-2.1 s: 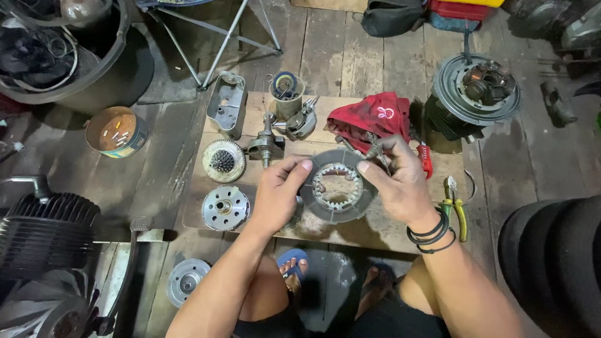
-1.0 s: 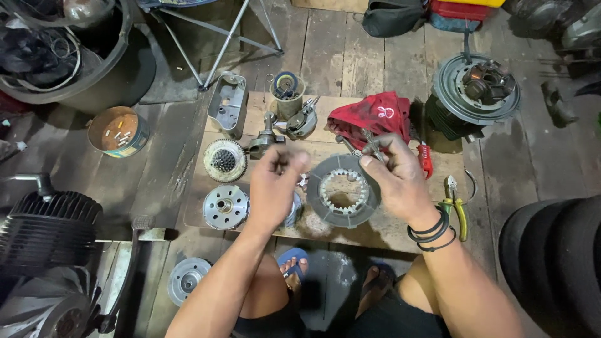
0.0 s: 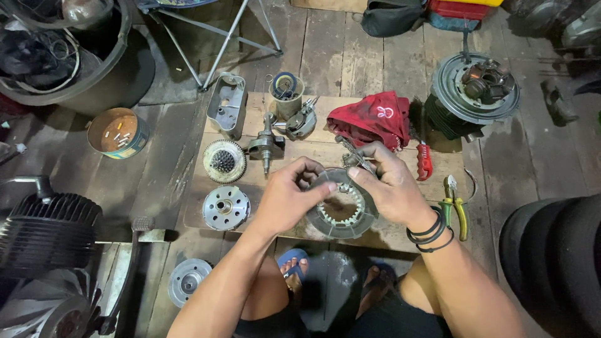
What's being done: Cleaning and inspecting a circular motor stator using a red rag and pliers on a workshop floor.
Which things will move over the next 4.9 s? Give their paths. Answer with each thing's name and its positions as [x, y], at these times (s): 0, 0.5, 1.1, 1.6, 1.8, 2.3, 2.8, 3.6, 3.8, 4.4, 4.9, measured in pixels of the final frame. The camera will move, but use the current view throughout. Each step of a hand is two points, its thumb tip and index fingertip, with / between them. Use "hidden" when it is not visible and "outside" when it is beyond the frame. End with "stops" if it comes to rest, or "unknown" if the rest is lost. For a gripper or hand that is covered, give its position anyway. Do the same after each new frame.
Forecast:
dark toothed clutch plate ring: [341, 204] [344, 188] [343, 167] [338, 168] [332, 169] [320, 163] stops
small bunch of metal bolts: [355, 155] [373, 146] [388, 135] [367, 149] [362, 151] [350, 149] [352, 152] [358, 160] [358, 161] [359, 155] [357, 154]
left hand: [331, 189]/[325, 179] [333, 185]/[327, 169] [322, 174]/[313, 150] [318, 173]/[306, 160] [312, 170]/[299, 153] [307, 165]/[288, 154] [306, 165]/[288, 155] [300, 166]/[293, 160] [307, 170]/[296, 162] [309, 171]/[299, 167] [306, 169]/[296, 167]
right hand: [354, 169]/[351, 157] [361, 159]/[362, 150] [376, 147]/[375, 140] [354, 164]/[362, 148] [351, 164]/[364, 148] [341, 162]/[353, 149] [344, 161]/[358, 150] [346, 155]/[368, 155] [344, 156]/[368, 154] [343, 157]/[366, 155] [339, 160]/[362, 154]

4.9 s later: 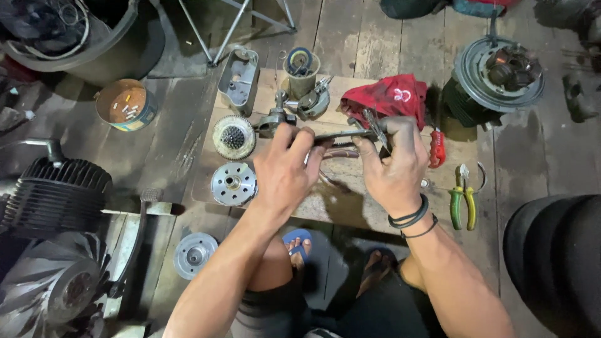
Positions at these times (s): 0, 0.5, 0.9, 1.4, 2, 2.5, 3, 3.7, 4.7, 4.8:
dark toothed clutch plate ring: [342, 136] [343, 135] [337, 135] [368, 125] [356, 125] [309, 120] [305, 139] [351, 129] [316, 146] [315, 145]
small bunch of metal bolts: [377, 131] [377, 123] [372, 134] [374, 164] [411, 108] [368, 155] [366, 155] hidden hidden hidden
left hand: [323, 144]/[312, 142] [325, 135]/[308, 127] [319, 136]/[303, 126] [342, 128]/[351, 120] [324, 131]/[329, 116] [304, 127]/[302, 113] [298, 141]/[303, 127] [340, 164]/[350, 155] [261, 147]/[317, 110] [260, 156]/[313, 114]
right hand: [358, 135]/[382, 131] [356, 129]/[379, 123] [359, 138]/[379, 128] [389, 148]/[385, 156] [390, 114]/[390, 110] [364, 171]/[365, 164] [366, 168]/[377, 165] [375, 122]/[373, 108] [346, 130]/[354, 110] [344, 127]/[352, 109]

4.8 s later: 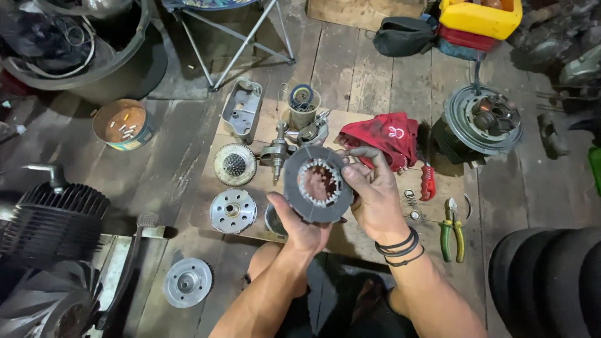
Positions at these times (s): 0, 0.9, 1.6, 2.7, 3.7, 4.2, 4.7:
dark toothed clutch plate ring: [319, 184] [310, 172] [280, 166] [343, 193] [354, 204] [352, 207] [356, 211]
brown-handled pliers: hidden hidden [328, 182] [471, 227] [497, 273] [477, 268] [425, 229]
left hand: [268, 194]/[319, 155] [299, 194]/[301, 151] [251, 184]/[280, 139] [319, 220]/[332, 171] [333, 230]/[360, 163] [334, 236]/[358, 167] [340, 244]/[362, 175]
right hand: [348, 168]/[354, 151] [319, 206]/[327, 192] [326, 194]/[329, 179] [524, 232]/[547, 209] [445, 287]/[519, 245] [507, 267]/[472, 271] [444, 253]/[461, 259]

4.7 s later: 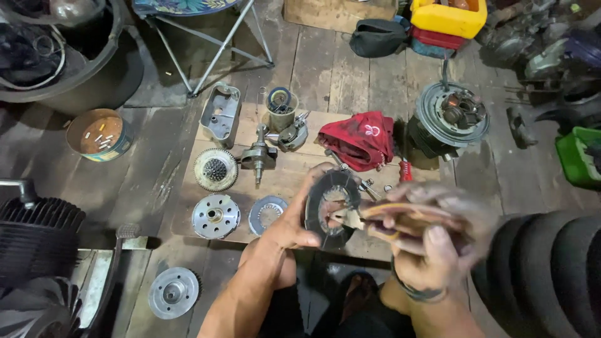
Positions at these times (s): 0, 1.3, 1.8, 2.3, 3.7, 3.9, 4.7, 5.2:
brown-handled pliers: [399, 222] [428, 246] [432, 246] [449, 254] [470, 267] [396, 236] [393, 246] [454, 233]
left hand: [318, 241]/[337, 173] [321, 224]/[340, 189] [296, 229]/[343, 170] [295, 228]/[344, 161] [298, 241]/[343, 161] [302, 246]/[352, 166] [303, 225]/[344, 161] [334, 239]/[342, 163]
right hand: [420, 243]/[434, 248] [432, 251]/[411, 238] [442, 254]/[437, 238] [464, 289]/[466, 284] [514, 261]/[445, 243] [386, 249]/[432, 235] [402, 250]/[442, 241] [448, 254]/[485, 235]

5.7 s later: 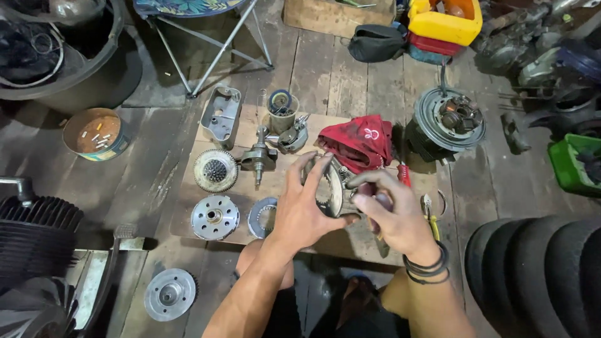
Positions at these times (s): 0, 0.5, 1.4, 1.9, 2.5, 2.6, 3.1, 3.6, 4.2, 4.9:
dark toothed clutch plate ring: [325, 190] [329, 192] [329, 194] [336, 198] [323, 193] [318, 193] [311, 192] stops
brown-handled pliers: [377, 216] [368, 216] [432, 265] [420, 277] [443, 232] [416, 243] [353, 219] [365, 218] [353, 221] [377, 222]
left hand: [353, 224]/[330, 154] [343, 228]/[332, 162] [353, 226]/[328, 159] [359, 228]/[327, 163] [340, 224]/[316, 167] [336, 224]/[309, 167] [328, 222]/[307, 165] [334, 222]/[308, 167] [330, 223]/[306, 164] [335, 219]/[305, 163]
right hand: [358, 200]/[356, 184] [356, 195]/[352, 182] [465, 257]/[467, 255] [438, 296]/[432, 272] [441, 264]/[454, 233] [411, 265]/[424, 228] [359, 243]/[365, 217] [372, 253]/[376, 226] [363, 246]/[366, 222] [381, 251]/[386, 226]

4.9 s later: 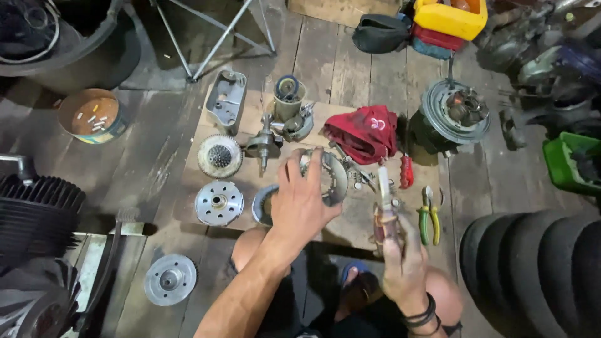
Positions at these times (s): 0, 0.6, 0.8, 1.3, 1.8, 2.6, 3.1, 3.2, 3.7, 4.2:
dark toothed clutch plate ring: [325, 177] [326, 178] [331, 185] [340, 192] [340, 193] [340, 195] [342, 192] [341, 191] [333, 180] [336, 173]
brown-handled pliers: [386, 211] [369, 210] [403, 229] [390, 219] [391, 218] [453, 250] [481, 205] [467, 187] [339, 193] [340, 190]
left hand: [344, 207]/[317, 150] [342, 211]/[321, 153] [345, 216]/[324, 153] [353, 228]/[343, 160] [350, 230]/[344, 162] [348, 230]/[347, 161] [354, 226]/[346, 158] [356, 223]/[344, 156] [353, 210]/[328, 143] [354, 203]/[329, 142]
right hand: [391, 239]/[395, 216] [380, 235]/[383, 215] [391, 243]/[411, 211] [396, 238]/[415, 205] [400, 237]/[416, 203] [432, 242]/[466, 219] [452, 221]/[479, 193] [437, 210]/[450, 188] [355, 192]/[359, 175] [352, 183]/[355, 170]

